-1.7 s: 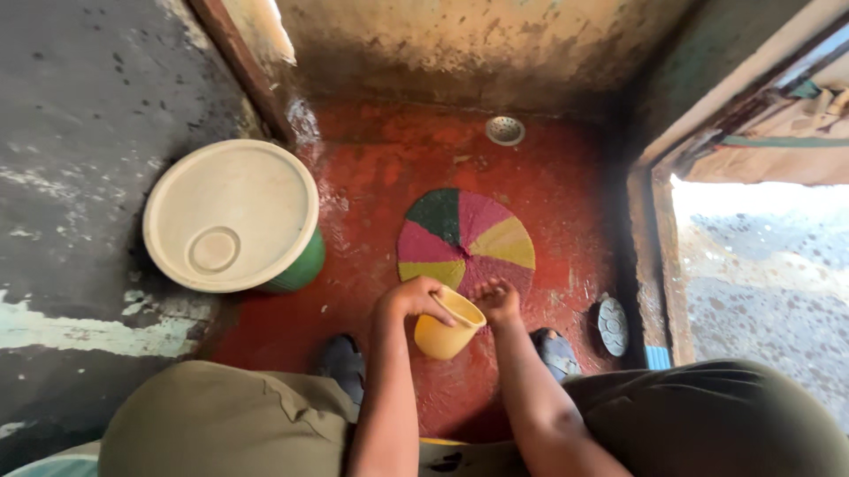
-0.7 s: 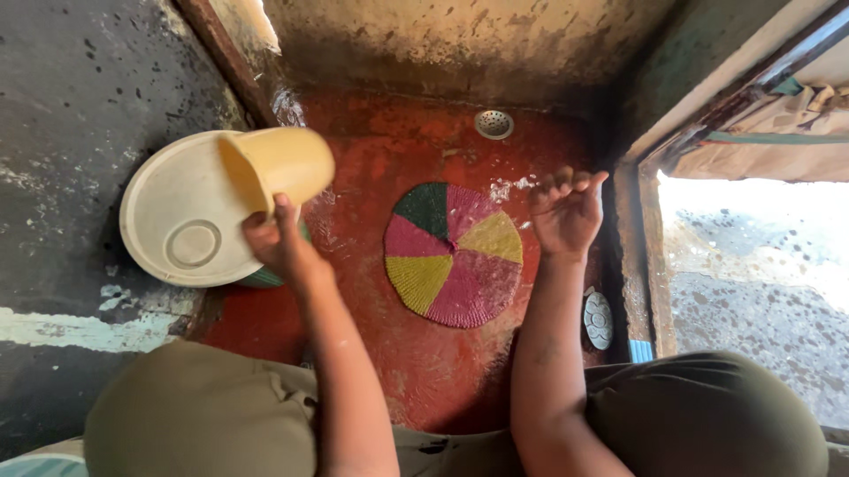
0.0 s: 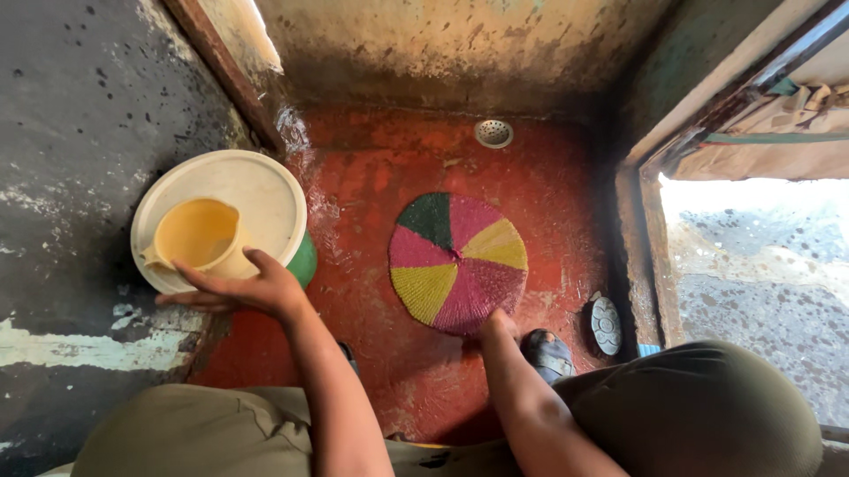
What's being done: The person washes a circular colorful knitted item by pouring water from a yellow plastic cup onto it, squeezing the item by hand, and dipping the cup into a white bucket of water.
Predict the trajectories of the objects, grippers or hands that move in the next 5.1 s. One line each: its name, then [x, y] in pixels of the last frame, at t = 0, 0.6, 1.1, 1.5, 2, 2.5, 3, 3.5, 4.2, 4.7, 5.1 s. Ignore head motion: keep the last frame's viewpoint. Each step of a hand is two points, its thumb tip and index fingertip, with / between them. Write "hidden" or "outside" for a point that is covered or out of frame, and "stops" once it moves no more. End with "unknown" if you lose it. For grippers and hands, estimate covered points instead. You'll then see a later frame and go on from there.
round multicolored knitted mat: [458, 260] [452, 246] [499, 174] [507, 183] [492, 153] [469, 175] [428, 180] [439, 170] [483, 185] [432, 196] [421, 183]
left hand: [249, 253]/[188, 266] [423, 198]/[417, 189] [443, 170]/[427, 158] [462, 228]/[444, 179] [469, 201]/[454, 175] [425, 181]/[428, 190] [409, 168]/[411, 170] [410, 161]/[431, 156] [437, 193]/[417, 212] [406, 144]/[437, 174] [412, 152]/[418, 157]
right hand: [493, 292]/[491, 294] [482, 225]/[491, 220] [521, 119]/[523, 100] [532, 112]/[533, 88] [527, 96]/[534, 67] [537, 137]/[528, 117] [523, 207]/[523, 164] [456, 220]/[496, 146] [507, 167]/[501, 150] [441, 166]/[434, 153] [436, 180]/[450, 162]

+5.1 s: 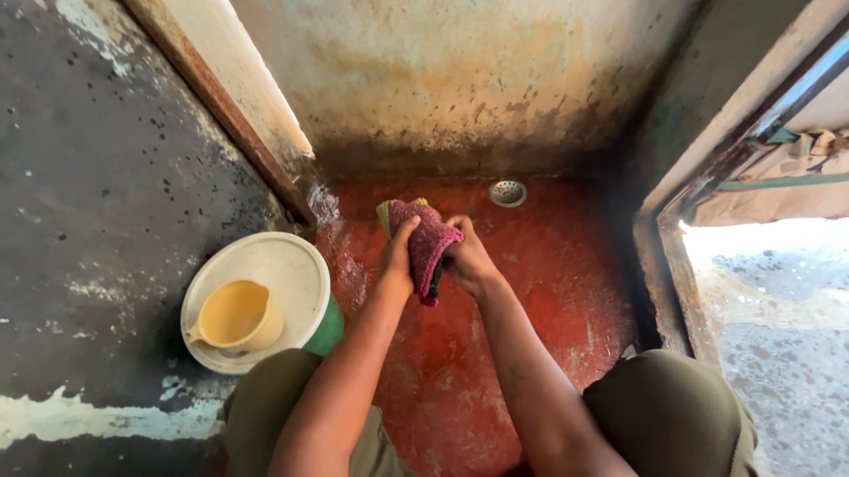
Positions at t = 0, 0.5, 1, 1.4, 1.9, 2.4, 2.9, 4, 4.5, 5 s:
round multicolored knitted mat: [423, 244] [422, 227] [433, 253] [435, 261] [444, 263] [447, 261] [439, 228] [465, 226] [471, 228] [475, 232]
left hand: [413, 218]/[421, 221] [434, 224]/[402, 206] [424, 211]/[433, 213] [431, 216]/[429, 217] [438, 203]/[439, 210] [438, 202]/[437, 210] [388, 179]/[390, 186] [454, 215]/[442, 220] [466, 218]/[453, 222] [468, 218]/[457, 223]
right hand: [435, 241]/[447, 224] [447, 231]/[439, 228] [444, 234]/[440, 231] [449, 238]/[439, 228] [470, 217]/[445, 225] [474, 211]/[451, 221] [495, 227]/[459, 215] [511, 206]/[477, 197] [506, 215]/[473, 191] [508, 224]/[478, 203]

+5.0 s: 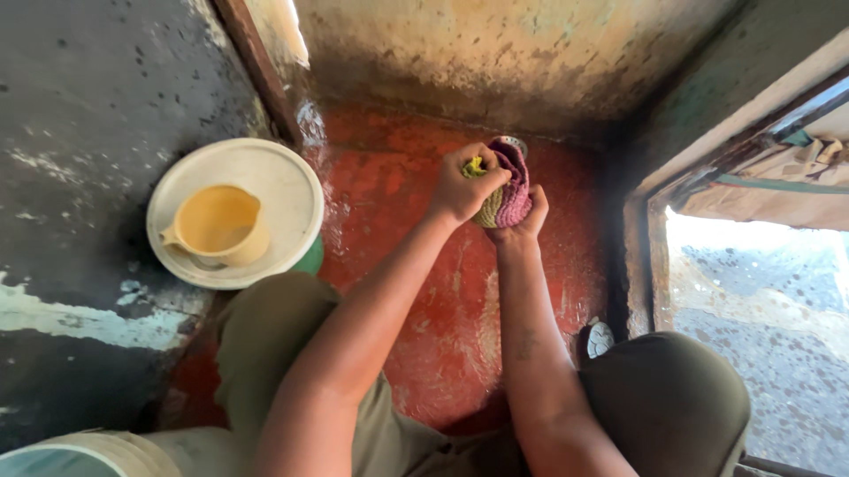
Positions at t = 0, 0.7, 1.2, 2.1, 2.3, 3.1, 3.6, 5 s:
round multicolored knitted mat: [501, 187] [455, 186] [465, 189] [477, 225] [484, 224] [508, 183] [551, 177] [497, 215]
left hand: [504, 170]/[491, 174] [464, 139]/[447, 138] [466, 149]/[440, 114] [499, 199]/[487, 122] [495, 198]/[479, 113] [398, 161]/[402, 150] [495, 174]/[485, 166] [417, 180]/[428, 174]
right hand: [533, 185]/[506, 156] [509, 148]/[500, 121] [495, 181]/[490, 158] [477, 170]/[481, 190] [485, 159]/[487, 185] [628, 91]/[607, 99] [631, 87]/[615, 85] [619, 183]/[612, 192]

